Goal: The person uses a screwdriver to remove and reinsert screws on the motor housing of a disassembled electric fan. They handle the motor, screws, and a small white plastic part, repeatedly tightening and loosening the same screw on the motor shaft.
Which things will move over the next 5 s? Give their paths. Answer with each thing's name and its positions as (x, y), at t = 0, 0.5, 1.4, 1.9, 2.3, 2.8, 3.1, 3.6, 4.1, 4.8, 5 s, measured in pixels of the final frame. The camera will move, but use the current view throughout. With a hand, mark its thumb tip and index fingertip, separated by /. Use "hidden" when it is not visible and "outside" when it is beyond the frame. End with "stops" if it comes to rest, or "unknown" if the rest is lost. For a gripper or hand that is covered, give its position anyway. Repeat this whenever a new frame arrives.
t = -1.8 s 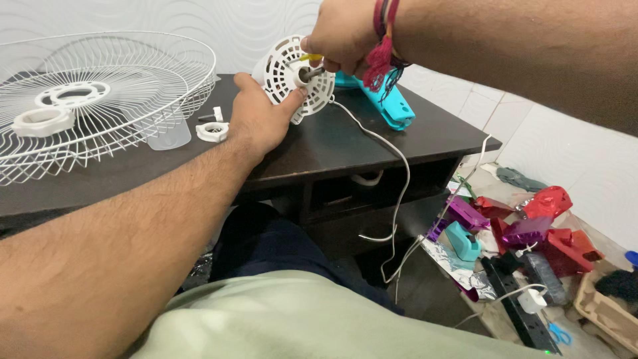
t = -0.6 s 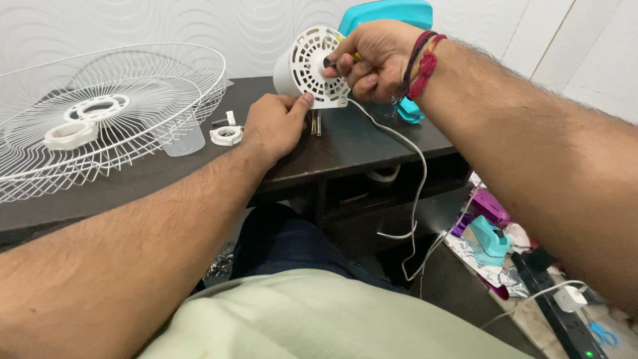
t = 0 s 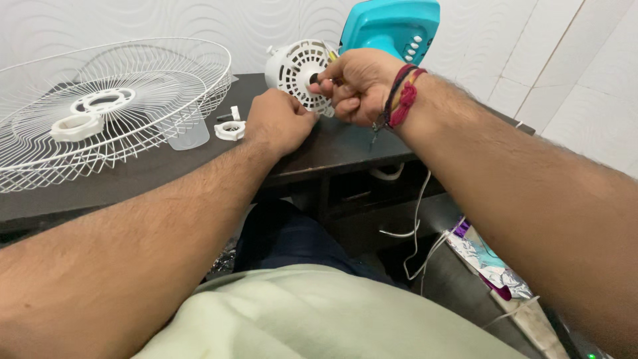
white fan motor: (301, 72) (321, 87) (319, 86) (322, 91) (312, 93) (315, 106) stops
yellow screwdriver: (332, 56) (352, 77) (345, 123) (342, 124) (348, 130) hidden hidden hidden (347, 134) stops
left hand: (315, 118)/(304, 120) (310, 115)/(310, 39) (314, 110)/(314, 53) (313, 75)/(309, 63) (316, 68)/(319, 58) (331, 78)/(304, 57) (332, 79)/(301, 56) (330, 76)/(297, 55) (324, 92)/(296, 56) stops
right hand: (326, 75)/(322, 80) (342, 98)/(334, 111) (352, 126)/(358, 126) (350, 124)/(360, 129) (348, 139)/(357, 133) (333, 138)/(334, 143) (336, 139)/(347, 141) (339, 131)/(340, 144) (351, 140)/(351, 132) (358, 145)/(360, 139) (348, 140)/(358, 125)

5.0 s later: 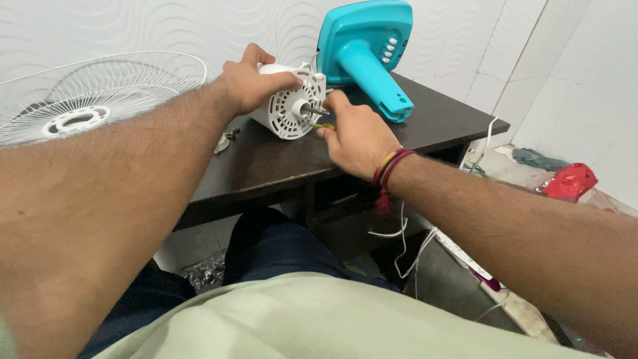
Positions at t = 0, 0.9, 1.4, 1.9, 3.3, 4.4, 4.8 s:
right hand: (321, 129)/(330, 115) (320, 129)/(330, 127) (310, 130)/(329, 113) (322, 131)/(332, 87) (326, 130)/(333, 128) (311, 123)/(315, 140) (318, 126)/(327, 124)

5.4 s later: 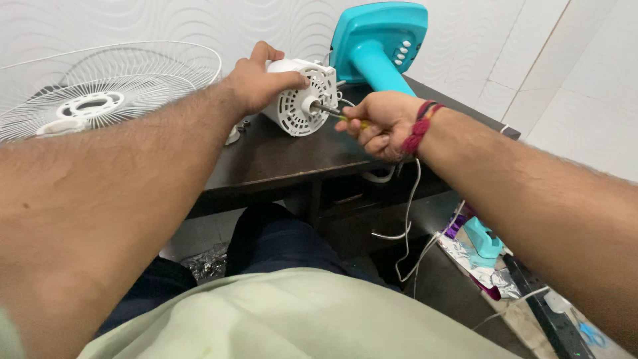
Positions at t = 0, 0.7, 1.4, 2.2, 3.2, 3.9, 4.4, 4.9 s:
white fan motor: (299, 98) (303, 87) (302, 83) (323, 80) (337, 79) stops
yellow screwdriver: (349, 121) (350, 110) (338, 90) (361, 74) (288, 112) hidden hidden hidden
left hand: (305, 86)/(278, 55) (293, 93)/(273, 58) (283, 106)/(274, 68) (270, 125)/(276, 97) (253, 141)/(234, 102) (250, 143)/(217, 103) (246, 139)/(226, 109) (240, 136)/(227, 121)
right hand: (347, 111)/(342, 125) (337, 96)/(335, 99) (318, 97)/(315, 101) (350, 96)/(352, 103) (293, 116)/(294, 112) (248, 138)/(238, 123) (251, 123)/(246, 119) (244, 126)/(245, 122)

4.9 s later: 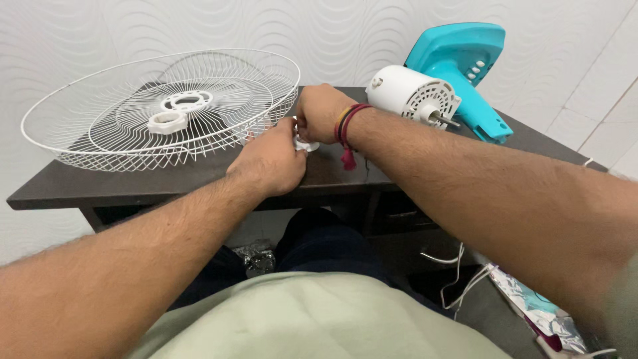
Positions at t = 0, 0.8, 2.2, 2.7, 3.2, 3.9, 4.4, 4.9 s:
white plastic ring nut: (307, 144) (308, 146) (334, 134) (326, 130) hidden hidden hidden (330, 130)
small metal screw: hidden hidden hidden hidden (304, 142) (308, 138) (310, 146) (332, 150)
left hand: (301, 149)/(290, 131) (301, 153)/(287, 129) (289, 160)/(284, 122) (290, 163)/(288, 127) (290, 163)/(289, 129) (287, 161)/(284, 117) stops
right hand: (305, 136)/(306, 131) (308, 143)/(307, 138) (340, 145)/(343, 132) (329, 142)/(331, 128) (306, 147)/(310, 139) (321, 145)/(317, 138) (318, 149)/(322, 143) (338, 150)/(329, 137)

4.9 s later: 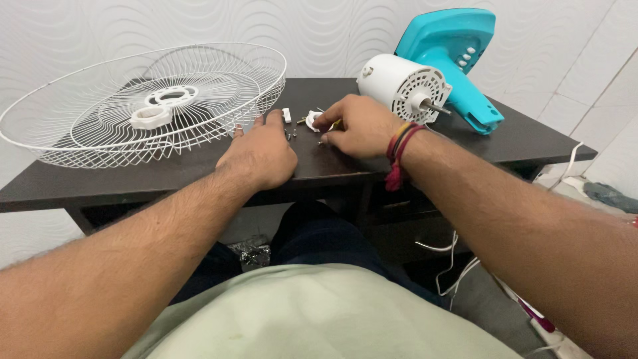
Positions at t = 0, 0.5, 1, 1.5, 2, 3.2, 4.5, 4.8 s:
yellow screwdriver: (336, 124) (336, 124) (336, 124) (336, 124) hidden (315, 112) (347, 126) (339, 121)
white plastic ring nut: (314, 121) (314, 121) (314, 121) (314, 121) (314, 119) (278, 134) stops
left hand: (277, 152)/(270, 111) (277, 153)/(269, 113) (276, 152)/(270, 116) (277, 152)/(270, 117) (279, 151)/(266, 120) (286, 149)/(278, 125) (340, 118)/(335, 120) (327, 101)/(327, 105)
right hand: (327, 142)/(318, 129) (331, 176)/(324, 160) (355, 187)/(350, 183) (351, 117)/(341, 117) (314, 128)/(319, 122) (324, 116)/(322, 116) (353, 120)/(359, 104) (348, 130)/(350, 123)

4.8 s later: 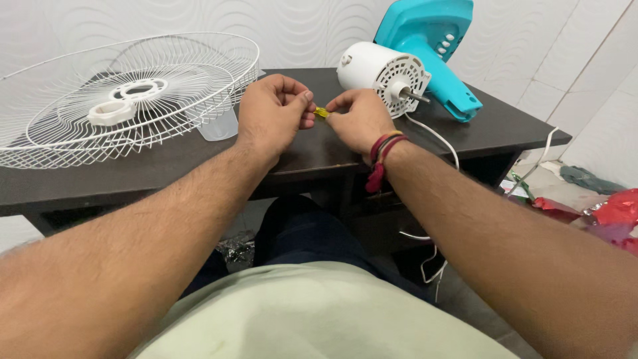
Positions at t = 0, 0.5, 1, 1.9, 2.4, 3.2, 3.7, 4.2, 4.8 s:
white fan motor: (383, 77) (383, 77) (383, 77) (383, 77) (364, 88) (351, 88) (360, 85) (363, 91) (347, 88)
yellow screwdriver: (320, 113) hidden hidden (333, 112) hidden hidden hidden hidden hidden
left hand: (308, 92)/(308, 96) (316, 95)/(312, 104) (320, 96)/(319, 108) (327, 117)/(322, 116) (352, 104)/(362, 52) (341, 91)/(347, 57) (342, 102)/(348, 52) (343, 107)/(352, 58) (309, 102)/(309, 64)
right hand: (330, 122)/(332, 115) (309, 120)/(312, 104) (323, 104)/(322, 106) (395, 95)/(393, 105) (375, 118)/(372, 118) (369, 86)/(369, 84) (410, 121)/(414, 118) (392, 137)/(399, 126) (383, 114)/(379, 99)

